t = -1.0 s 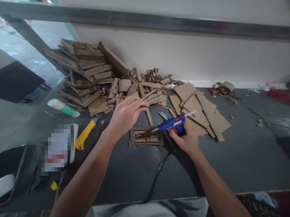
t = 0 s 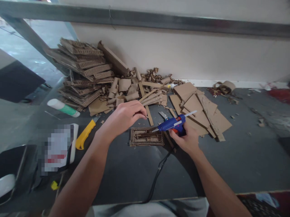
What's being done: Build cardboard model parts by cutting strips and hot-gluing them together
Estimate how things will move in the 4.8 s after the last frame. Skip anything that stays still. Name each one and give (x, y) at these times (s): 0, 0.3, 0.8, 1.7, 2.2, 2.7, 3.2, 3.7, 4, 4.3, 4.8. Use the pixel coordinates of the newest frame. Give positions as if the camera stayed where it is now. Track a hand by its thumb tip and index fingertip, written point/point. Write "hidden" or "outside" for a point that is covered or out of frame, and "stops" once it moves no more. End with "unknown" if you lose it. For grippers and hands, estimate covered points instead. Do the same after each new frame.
blue hot glue gun: (173, 124) (173, 124) (167, 128) (165, 127) (164, 128) (164, 129) (168, 128) (171, 132) (174, 135) (177, 138) (172, 138)
left hand: (144, 114)/(145, 118) (137, 106)/(140, 111) (147, 114)/(148, 117) (147, 114)/(147, 115) (146, 114)/(146, 116) (147, 115)/(146, 116) (144, 114)/(147, 115) (153, 125)/(156, 125) (154, 133)/(155, 133) (154, 134)/(156, 134) (155, 137)/(158, 137)
right hand: (171, 129)/(176, 129) (170, 129)/(176, 129) (169, 131)/(172, 132) (168, 132)/(169, 127) (168, 132)/(168, 128) (169, 133)/(168, 127) (168, 133)/(174, 133) unknown

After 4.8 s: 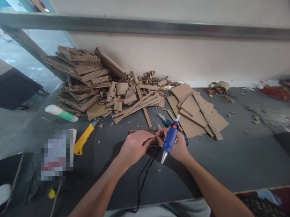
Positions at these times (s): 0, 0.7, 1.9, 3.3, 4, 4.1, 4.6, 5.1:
blue hot glue gun: (170, 139) (179, 123) (167, 135) (164, 128) (161, 130) (161, 130) (163, 129) (170, 127)
left hand: (153, 139)/(157, 139) (151, 139)/(155, 138) (151, 136)/(156, 134) (142, 127)/(142, 127) (141, 126)/(141, 126) (140, 126)/(141, 126) (139, 126)/(140, 126) (142, 129)/(144, 129)
right hand: (156, 140)/(162, 139) (162, 129)/(170, 131) (156, 140)/(160, 137) (167, 132)/(169, 128) (167, 133)/(166, 127) (167, 134)/(166, 127) (169, 134)/(168, 127) (170, 131)/(175, 129)

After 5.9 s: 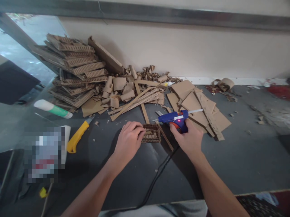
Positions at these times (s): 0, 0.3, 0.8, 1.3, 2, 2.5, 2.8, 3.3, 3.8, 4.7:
blue hot glue gun: (175, 119) (176, 119) (174, 119) (175, 119) (173, 120) (172, 120) (173, 120) (172, 121) (171, 121) (164, 126)
left hand: (144, 132)/(145, 132) (144, 132)/(145, 133) (143, 132)/(145, 134) (143, 131)/(144, 134) (142, 131)/(145, 131) (139, 130)/(143, 129) (116, 118)/(120, 116) (135, 121)/(139, 122) (138, 120)/(140, 121) (142, 126)/(141, 127)
right hand: (173, 123)/(181, 129) (172, 123)/(180, 129) (171, 124)/(179, 129) (171, 124)/(179, 129) (170, 125)/(178, 130) (170, 125)/(178, 131) (170, 125)/(178, 130) (169, 125)/(177, 129) (167, 125)/(176, 131) (169, 129)/(170, 129)

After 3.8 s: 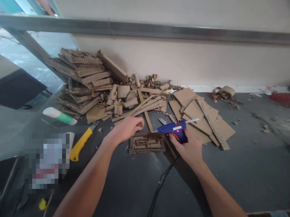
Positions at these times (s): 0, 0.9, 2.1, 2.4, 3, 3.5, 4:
blue hot glue gun: (174, 128) (168, 134) (165, 135) (167, 135) (190, 121) stops
left hand: (141, 127)/(143, 128) (146, 133)/(145, 134) (146, 134)/(145, 134) (146, 134)/(146, 134) (150, 141)/(151, 144) stops
right hand: (171, 133)/(180, 139) (172, 137)/(173, 137) (173, 139)/(170, 134) (175, 139)/(172, 135) (183, 127)/(187, 131) (182, 127)/(185, 126) (181, 127)/(185, 126)

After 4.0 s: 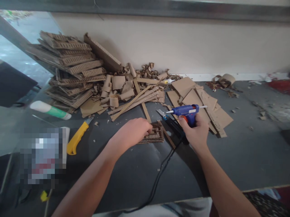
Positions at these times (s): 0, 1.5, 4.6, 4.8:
glued cardboard model panel: (149, 134) (147, 138) (26, 18) (26, 11)
left hand: (148, 132)/(149, 137) (128, 128)/(147, 117) (9, 24)/(13, 28) (9, 13)/(17, 21)

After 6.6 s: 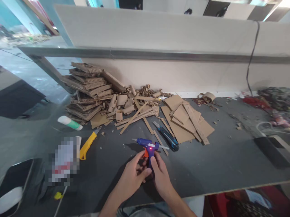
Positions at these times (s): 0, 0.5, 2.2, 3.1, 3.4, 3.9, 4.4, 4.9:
blue hot glue gun: (149, 147) (143, 145) (109, 136) stops
flat rectangular cardboard sheet: (181, 114) (181, 114) (176, 110) (141, 145) (140, 154) (142, 157) stops
wide corrugated cardboard strip: (196, 124) (196, 124) (196, 124) (196, 124) (192, 126) (192, 124) (162, 151) (147, 162)
left hand: (152, 168)/(148, 151) (148, 167)/(140, 149) (135, 161)/(137, 159) (138, 143)/(135, 136) (134, 148)/(127, 137) (140, 150)/(140, 144) (152, 163)/(152, 148) (134, 160)/(132, 155)
right hand: (152, 157)/(149, 151) (144, 157)/(142, 151) (173, 116)/(178, 113) (159, 152)/(158, 148) (190, 134)/(190, 129) (192, 138)/(194, 133) (162, 164)/(163, 152) (154, 179)/(152, 165)

